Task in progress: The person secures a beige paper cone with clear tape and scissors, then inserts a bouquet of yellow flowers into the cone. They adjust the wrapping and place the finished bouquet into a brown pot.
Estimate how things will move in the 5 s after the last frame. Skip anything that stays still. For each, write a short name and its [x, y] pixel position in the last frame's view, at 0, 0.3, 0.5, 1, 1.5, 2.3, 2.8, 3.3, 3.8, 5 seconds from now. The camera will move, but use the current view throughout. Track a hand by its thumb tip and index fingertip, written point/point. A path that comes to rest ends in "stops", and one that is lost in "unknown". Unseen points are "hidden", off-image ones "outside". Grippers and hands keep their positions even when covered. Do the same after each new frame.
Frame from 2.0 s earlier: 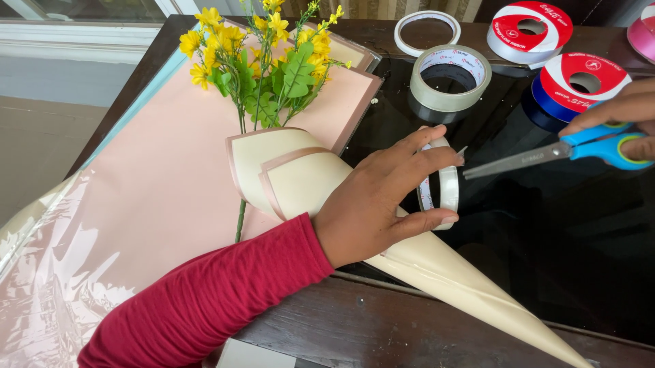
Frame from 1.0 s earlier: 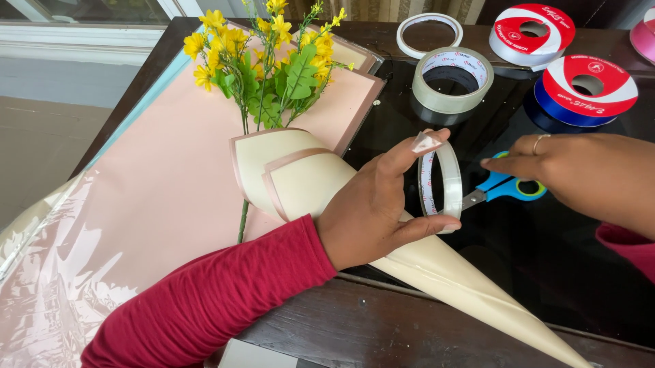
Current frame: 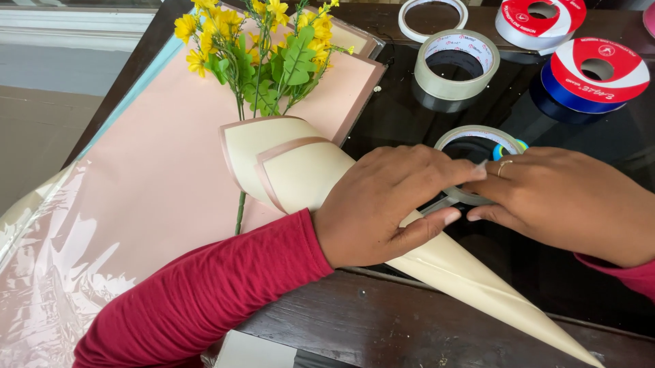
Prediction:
beige paper cone: [404, 256] [412, 257] [419, 258] [418, 257] [416, 256] [407, 253] [335, 185] [340, 186] [339, 188] [338, 191]
left hand: [453, 212]/[477, 168] [422, 211]/[478, 199] [420, 215]/[472, 207] [420, 216]/[477, 202] [418, 214]/[480, 192] [407, 206]/[440, 203] [429, 250]/[435, 258] [417, 250]/[445, 274] [414, 259]/[436, 281] [410, 280]/[460, 283]
right hand: [478, 219]/[483, 190] [486, 228]/[458, 173] [481, 231]/[459, 192] [497, 195]/[481, 196] [495, 200]/[490, 199] [484, 239]/[473, 239] [488, 280]/[480, 298] [481, 285]/[476, 280] [474, 288]/[464, 271] [465, 289]/[469, 268]

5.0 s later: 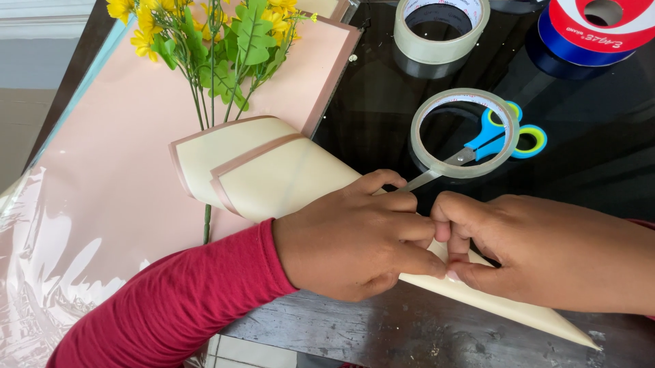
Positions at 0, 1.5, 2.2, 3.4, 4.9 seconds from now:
beige paper cone: [312, 179] [320, 186] [321, 185] [328, 187] [336, 194]
left hand: [395, 269]/[447, 270] [397, 269]/[460, 275] [397, 271]/[460, 279] [410, 270]/[445, 275] [446, 258]/[455, 272]
right hand: [454, 274]/[457, 251] [476, 274]/[462, 247] [464, 275]/[459, 251] [471, 272]/[471, 256] [496, 279]/[480, 255]

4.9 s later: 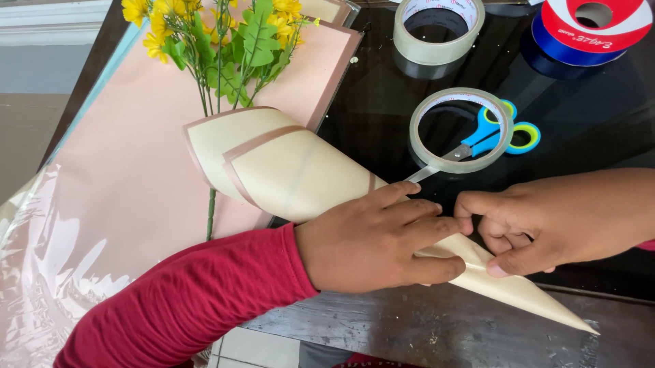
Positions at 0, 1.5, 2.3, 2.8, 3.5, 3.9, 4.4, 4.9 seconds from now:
beige paper cone: [338, 189] [351, 133] [375, 53] [352, 38] [353, 13] [360, 13] [365, 5] outside
left hand: [442, 248]/[451, 261] [467, 242]/[463, 217] [418, 175]/[359, 101] [410, 166]/[372, 99] [411, 161]/[382, 99] [408, 158]/[386, 100] [407, 163]/[393, 100] [402, 155]/[384, 87]
right hand: [492, 270]/[477, 248] [488, 248]/[439, 219] [452, 192]/[436, 143] [437, 194]/[407, 151] [416, 224]/[404, 145] [413, 224]/[397, 151] [414, 222]/[394, 150] [414, 216]/[390, 152]

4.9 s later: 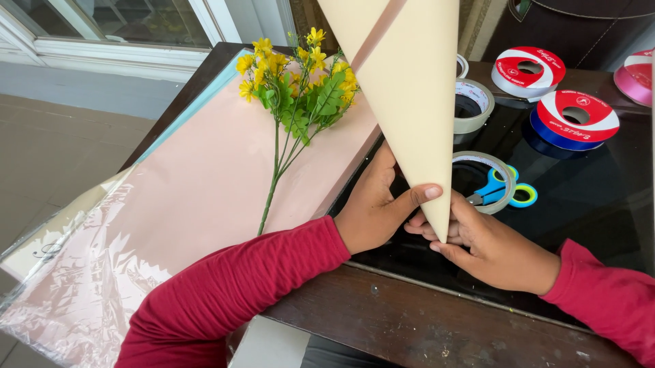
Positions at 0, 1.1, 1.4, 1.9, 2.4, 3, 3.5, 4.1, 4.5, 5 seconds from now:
beige paper cone: [409, 82] [412, 87] [419, 85] [425, 92] [403, 94] [371, 90] [382, 93] [362, 85] [381, 90] [389, 94]
left hand: [436, 186]/[425, 140] [431, 177]/[421, 130] [434, 184]/[428, 138] [438, 175]/[427, 129] [423, 180]/[438, 128] [438, 181]/[434, 167] [439, 181]/[437, 133] [431, 180]/[429, 119] [440, 185]/[440, 180] [436, 186]/[436, 178]
right hand: [434, 245]/[419, 191] [436, 242]/[424, 188] [436, 233]/[425, 182] [446, 237]/[428, 197] [474, 221]/[445, 219] [452, 228]/[432, 226] [447, 232]/[429, 226] [446, 232]/[425, 221] [439, 236]/[420, 220] [440, 241]/[423, 227]

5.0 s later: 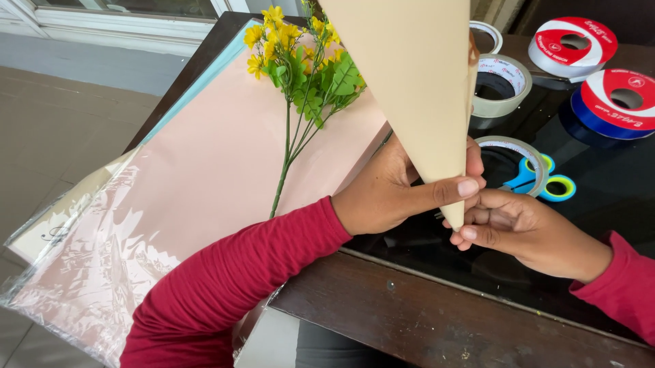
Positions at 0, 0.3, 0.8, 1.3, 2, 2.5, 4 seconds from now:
beige paper cone: [420, 72] [433, 71] [422, 75] [422, 74] [420, 72] [429, 62] [364, 31]
left hand: [477, 184]/[476, 174] [479, 195]/[485, 183] [475, 196]/[483, 185] [471, 197]/[479, 183] [470, 187]/[472, 176] [468, 183]/[471, 164] [397, 88]/[374, 27]
right hand: [465, 236]/[446, 220] [469, 220]/[441, 226] [466, 228]/[444, 238] [465, 226]/[452, 236] [460, 229]/[449, 232] [458, 238]/[447, 227] [332, 218]/[328, 204]

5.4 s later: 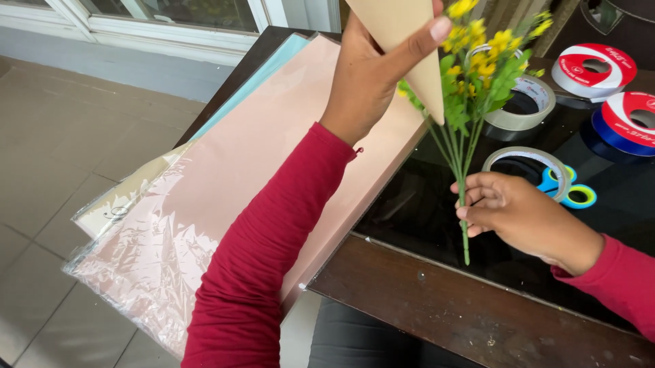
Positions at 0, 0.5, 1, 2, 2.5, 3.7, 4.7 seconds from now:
beige paper cone: [401, 26] [473, 11] outside outside outside outside outside
yellow flower bouquet: [473, 97] outside outside outside outside outside outside
left hand: [442, 31]/outside [493, 99]/[480, 58] [520, 91]/[513, 59] [532, 109]/[527, 91] [532, 109]/[532, 76] [531, 103]/[532, 81] [519, 124]/[520, 88]
right hand: [460, 214]/[451, 195] [530, 131]/[525, 111] outside outside outside outside outside

